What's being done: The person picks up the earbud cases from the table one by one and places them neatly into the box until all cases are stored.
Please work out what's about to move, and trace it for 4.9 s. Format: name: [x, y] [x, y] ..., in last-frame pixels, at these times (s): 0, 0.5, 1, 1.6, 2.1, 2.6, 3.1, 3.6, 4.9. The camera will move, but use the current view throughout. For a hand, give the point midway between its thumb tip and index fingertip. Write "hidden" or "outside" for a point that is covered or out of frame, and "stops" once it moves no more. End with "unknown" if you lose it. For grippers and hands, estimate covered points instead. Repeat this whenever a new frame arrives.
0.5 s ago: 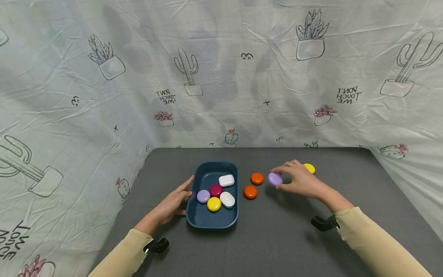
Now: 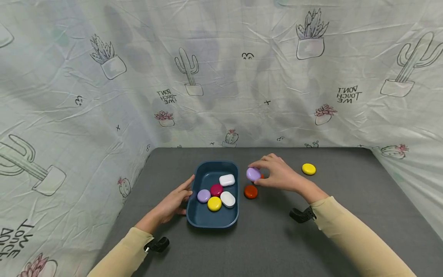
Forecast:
round lavender earbud case: [253, 175] [238, 175] [229, 179] [231, 187] stops
right hand: [250, 177] [235, 177] [226, 182] [229, 180] [240, 175] [262, 175] [290, 174] [306, 174] [311, 170]

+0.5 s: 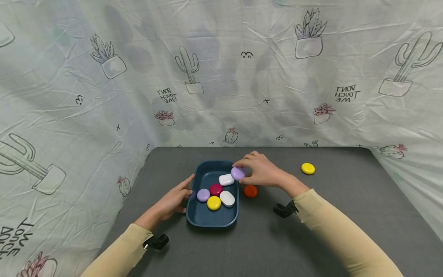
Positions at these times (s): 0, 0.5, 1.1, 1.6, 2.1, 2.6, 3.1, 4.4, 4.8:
round lavender earbud case: [237, 174] [229, 178] [231, 186] stops
right hand: [234, 176] [225, 181] [229, 179] [239, 174] [261, 174] [289, 173] [305, 173] [310, 169] [308, 169]

